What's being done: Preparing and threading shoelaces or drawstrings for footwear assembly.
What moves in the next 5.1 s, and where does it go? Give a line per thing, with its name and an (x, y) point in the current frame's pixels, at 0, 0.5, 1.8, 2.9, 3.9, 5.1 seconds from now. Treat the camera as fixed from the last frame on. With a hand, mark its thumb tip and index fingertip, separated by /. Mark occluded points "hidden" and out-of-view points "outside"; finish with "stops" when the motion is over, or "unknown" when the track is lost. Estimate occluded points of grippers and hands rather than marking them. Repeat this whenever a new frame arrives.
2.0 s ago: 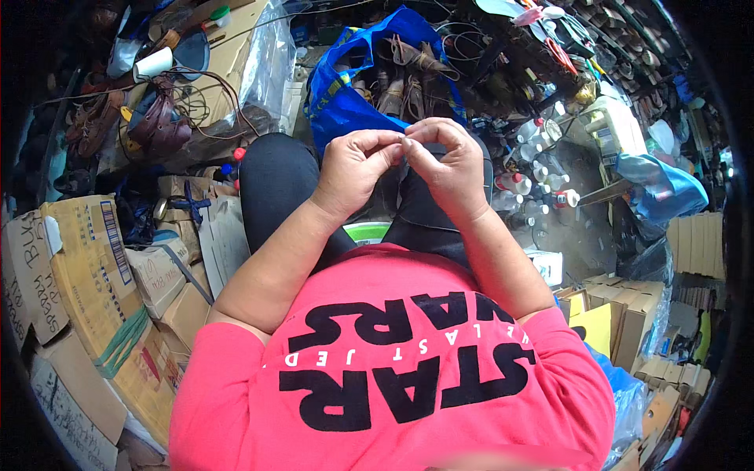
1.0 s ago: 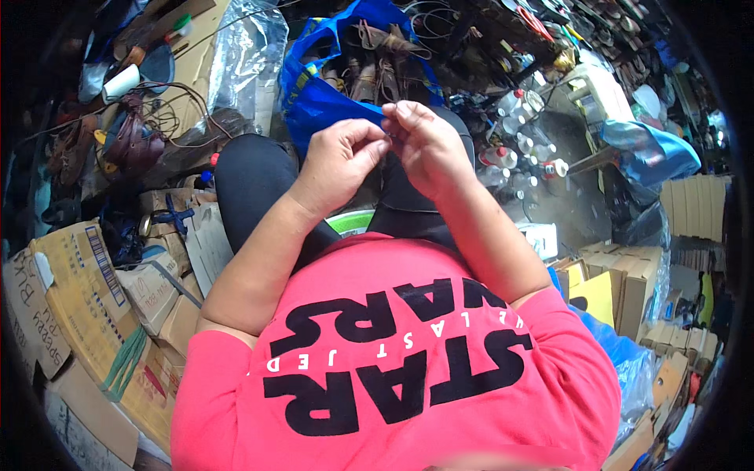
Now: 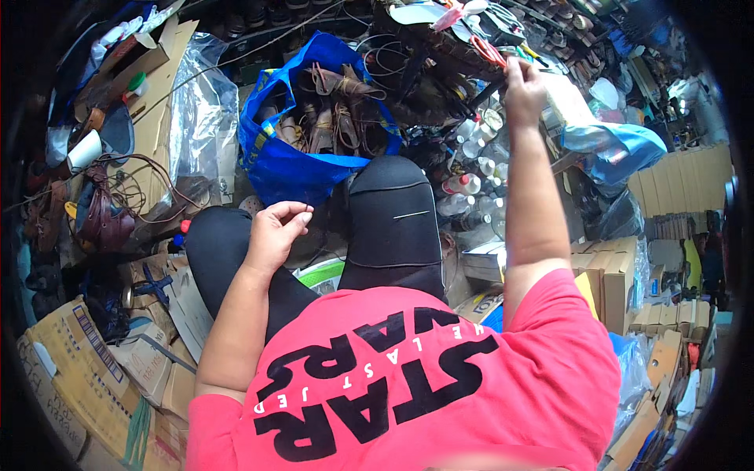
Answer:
large scissors with dark blue handles: hidden hidden (427, 143) (491, 140) (439, 191) (387, 213)
thin brown thread: (311, 211) (313, 215) (425, 188) (351, 181) (379, 191) (361, 207)
left hand: (309, 215)/(312, 210) (308, 221)/(308, 216) (418, 199)/(422, 191) (347, 183)/(352, 178) (374, 200)/(380, 186) (358, 213)/(361, 207)
right hand: (511, 63)/(510, 63) (452, 100)/(463, 99) (457, 167)/(451, 146) (503, 129)/(482, 120) (441, 183)/(432, 174) (369, 208)/(374, 219)

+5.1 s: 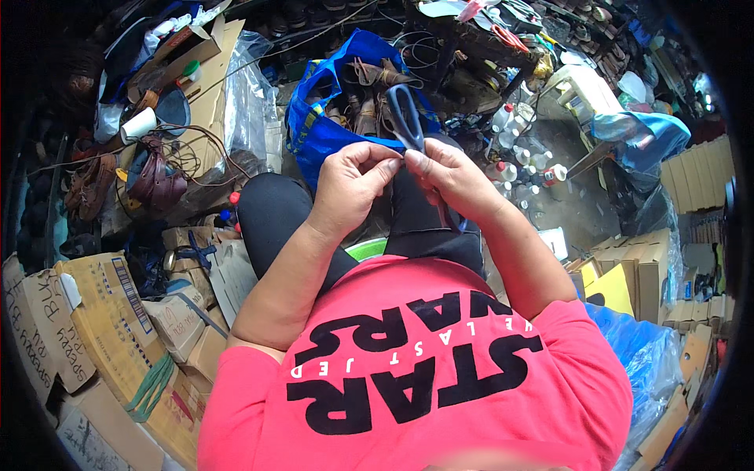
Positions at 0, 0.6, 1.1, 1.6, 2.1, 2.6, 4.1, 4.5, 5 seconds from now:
large scissors with dark blue handles: (423, 165) (419, 154) (415, 185) (396, 155) (418, 193) (390, 159) (383, 167) (403, 163) (393, 192)
thin brown thread: (399, 160) (376, 150) (306, 133) (366, 149) (307, 135) (364, 157) (348, 158) (338, 151) (292, 138)
left hand: (397, 164)/(399, 160) (371, 155)/(372, 156) (315, 139)/(315, 139) (361, 154)/(360, 151) (320, 137)/(318, 140) (359, 158)/(355, 159) (345, 158)/(340, 160) (331, 150)/(330, 153) (301, 139)/(299, 143)
right hand: (406, 158)/(412, 173) (392, 170)/(406, 155) (395, 178)/(402, 189) (373, 159)/(386, 164) (407, 181)/(419, 198) (370, 165)/(385, 171) (358, 166)/(373, 176) (375, 173)/(386, 172) (367, 187)/(378, 198)

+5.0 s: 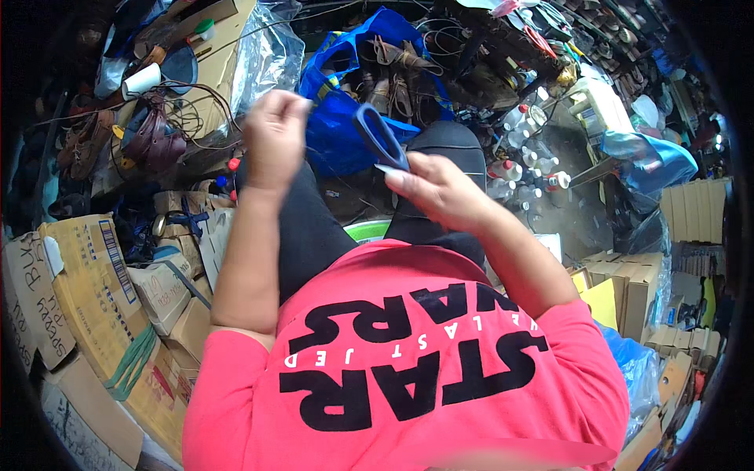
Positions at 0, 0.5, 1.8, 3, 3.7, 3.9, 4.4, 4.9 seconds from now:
large scissors with dark blue handles: (411, 175) (402, 147) (403, 138) (441, 167) (440, 158) (416, 147) (431, 161) (416, 175)
thin brown thread: (310, 105) (362, 134) (367, 139) (350, 128) (352, 133) (370, 146) (363, 137) (376, 166)
left hand: (320, 107)/(317, 111) (355, 132)/(354, 138) (359, 138)/(357, 138) (338, 127)/(337, 129) (341, 129)/(339, 131) (362, 143)/(360, 145) (353, 134)/(351, 136) (359, 153)/(360, 153)
right hand: (386, 166)/(393, 179) (372, 150)/(387, 159) (368, 155)/(386, 147) (416, 179)/(416, 168) (415, 162)/(415, 167) (389, 163)/(399, 153) (409, 171)/(414, 167) (394, 180)/(395, 186)

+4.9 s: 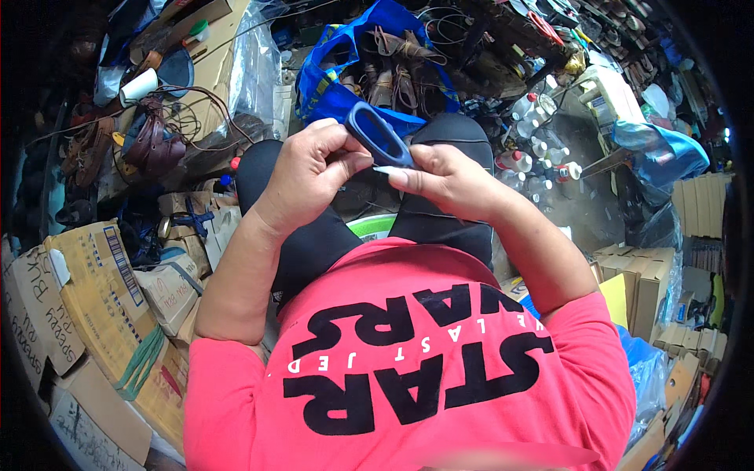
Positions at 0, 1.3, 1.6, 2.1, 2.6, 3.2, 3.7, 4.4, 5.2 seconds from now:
large scissors with dark blue handles: (415, 172) (399, 161) (431, 157) (430, 155) (404, 165) (404, 165) (509, 103) hidden hidden
thin brown thread: (372, 164) (362, 160) (350, 134) (316, 119) (352, 149) (356, 151) (361, 115) (359, 101) (397, 106)
left hand: (354, 151)/(355, 151) (352, 152)/(354, 148) (336, 129)/(335, 132) (308, 117)/(308, 120) (326, 133)/(323, 135) (349, 149)/(345, 148) (356, 113)/(356, 117) (345, 99)/(355, 105) (380, 103)/(389, 104)
right hand: (391, 178)/(394, 184) (372, 169)/(378, 166) (405, 166)/(408, 165) (405, 158)/(405, 166) (380, 180)/(386, 181) (374, 172)/(379, 175) (503, 96)/(499, 103) (502, 58)/(503, 53) (415, 99)/(399, 88)

